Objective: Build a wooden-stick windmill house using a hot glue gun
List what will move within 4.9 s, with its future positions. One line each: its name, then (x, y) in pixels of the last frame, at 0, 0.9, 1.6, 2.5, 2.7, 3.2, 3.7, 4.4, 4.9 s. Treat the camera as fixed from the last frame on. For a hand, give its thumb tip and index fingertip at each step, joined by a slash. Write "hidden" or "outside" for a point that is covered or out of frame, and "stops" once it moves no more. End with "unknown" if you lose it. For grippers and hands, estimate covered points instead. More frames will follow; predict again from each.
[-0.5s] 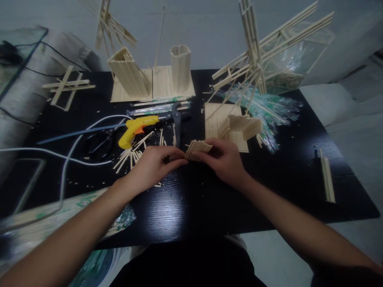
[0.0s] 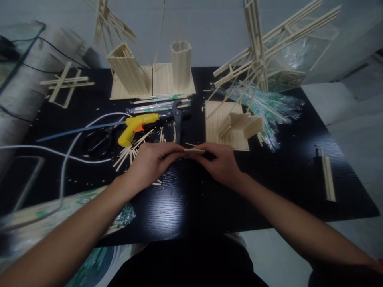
small flat panel of glued wooden sticks: (194, 151) (194, 152) (199, 154) (197, 159) (198, 158) (200, 152) (202, 146) stops
yellow hot glue gun: (135, 124) (135, 124) (135, 124) (135, 124) (135, 124) (137, 123) (130, 109) (146, 136) (153, 142)
left hand: (183, 154)/(185, 153) (183, 154)/(185, 155) (189, 175)/(193, 137) (189, 175)/(191, 145) (189, 176)/(191, 143) (130, 121)/(123, 127) (136, 122)/(131, 125) (146, 141)/(154, 159) (152, 146)/(149, 171)
right hand: (189, 155)/(189, 154) (189, 156)/(189, 154) (194, 154)/(194, 148) (193, 159)/(193, 154) (192, 161)/(194, 153) (195, 154)/(199, 149) (200, 143)/(200, 141) stops

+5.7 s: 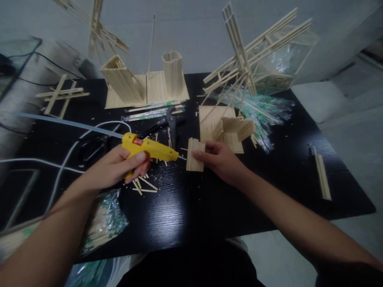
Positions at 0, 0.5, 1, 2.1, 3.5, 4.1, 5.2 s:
yellow hot glue gun: (145, 148) (144, 146) (142, 143) (126, 127) (124, 131) stops
short wooden stick: (153, 151) (153, 151) (153, 151) (153, 151) (153, 151) (174, 155) (181, 158)
left hand: (145, 155)/(143, 176) (146, 151)/(140, 175) (143, 148)/(137, 173) (131, 133)/(125, 140) (148, 154)/(146, 160) (177, 152)/(174, 158) (183, 156)/(180, 160)
right hand: (193, 153)/(191, 149) (191, 156)/(189, 151) (189, 161)/(188, 155) (189, 162)/(189, 156) (189, 159)/(189, 154) (188, 157)/(192, 153) (186, 160)/(188, 155)

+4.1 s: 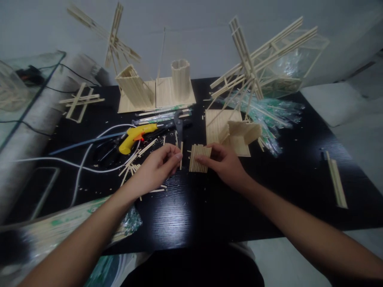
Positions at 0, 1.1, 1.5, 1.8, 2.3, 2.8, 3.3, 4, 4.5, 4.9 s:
short wooden stick: (181, 156) (188, 160) stops
left hand: (184, 154)/(181, 159) (190, 158)/(187, 162) (189, 159)/(187, 162) (189, 160)/(189, 162) (187, 163)/(190, 160) (186, 163)/(188, 161) (187, 162)/(188, 162) (188, 161)/(188, 162) (187, 161)/(188, 162) (186, 164)/(188, 165)
right hand: (195, 159)/(199, 155) (193, 162)/(195, 157) (193, 161)/(196, 159) (194, 162)/(196, 158) (193, 163)/(194, 160) stops

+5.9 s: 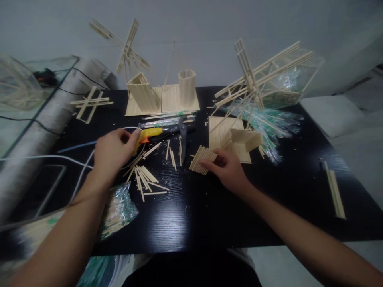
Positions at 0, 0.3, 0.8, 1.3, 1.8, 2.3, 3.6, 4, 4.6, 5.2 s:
small flat panel of glued wooden sticks: (203, 160) (203, 161) (204, 159) (201, 162) (201, 162) (201, 163) (199, 167) (198, 169) (196, 174) (201, 165)
yellow hot glue gun: (145, 135) (143, 134) (149, 141) (154, 147) (159, 155) (160, 155) (158, 151) (157, 149) (154, 142) (148, 134)
short wooden stick: (195, 157) (194, 158) (197, 155) (195, 159) (194, 160) (193, 161) (191, 166) (189, 169) (187, 175) (192, 164)
left hand: (139, 133)/(132, 142) (145, 138)/(137, 147) (152, 150)/(153, 158) unknown
right hand: (199, 162)/(203, 159) (200, 161)/(203, 158) (202, 158)/(201, 155) (201, 161)/(200, 155) (200, 162)/(200, 155) (199, 163)/(200, 156) (198, 168)/(199, 158) (197, 170)/(198, 160) (195, 177)/(196, 165) (198, 167)/(202, 158)

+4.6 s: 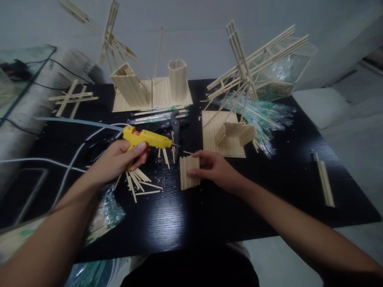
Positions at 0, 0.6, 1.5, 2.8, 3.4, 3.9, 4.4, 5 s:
small flat panel of glued wooden sticks: (190, 171) (195, 162) (195, 160) (192, 164) (194, 161) stops
yellow hot glue gun: (144, 140) (138, 131) (134, 135) stops
short wooden stick: (181, 173) (186, 161) (187, 159) (184, 164) (185, 161) stops
short wooden stick: (167, 159) (167, 159) (167, 159) (182, 164) (183, 161) stops
left hand: (148, 143)/(142, 163) (141, 138)/(138, 140) (172, 170)/(167, 149) (181, 182)/(185, 149) (176, 166)/(179, 155) (179, 164)/(182, 160) (180, 163)/(184, 160) (181, 162)/(185, 160)
right hand: (188, 175)/(190, 162) (192, 164)/(196, 154) (192, 161)/(196, 152) (190, 166)/(192, 155) (191, 164)/(193, 157) (189, 164)/(190, 161) stops

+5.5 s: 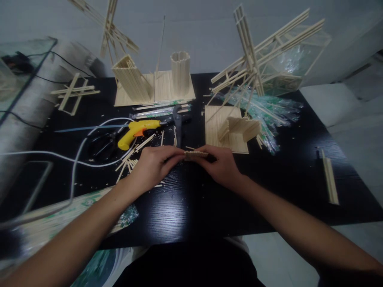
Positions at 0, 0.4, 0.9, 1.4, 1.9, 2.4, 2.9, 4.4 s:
left hand: (183, 157)/(186, 155) (183, 157)/(185, 156) (183, 157)/(185, 155) (183, 157)/(186, 156) (182, 155)/(183, 146) (188, 176)/(192, 142) stops
right hand: (189, 157)/(189, 157) (189, 158)/(189, 157) (189, 158)/(190, 157) (190, 158)/(190, 156) (193, 157)/(196, 153) (195, 157)/(198, 150) (194, 159)/(196, 152) (195, 160)/(195, 154)

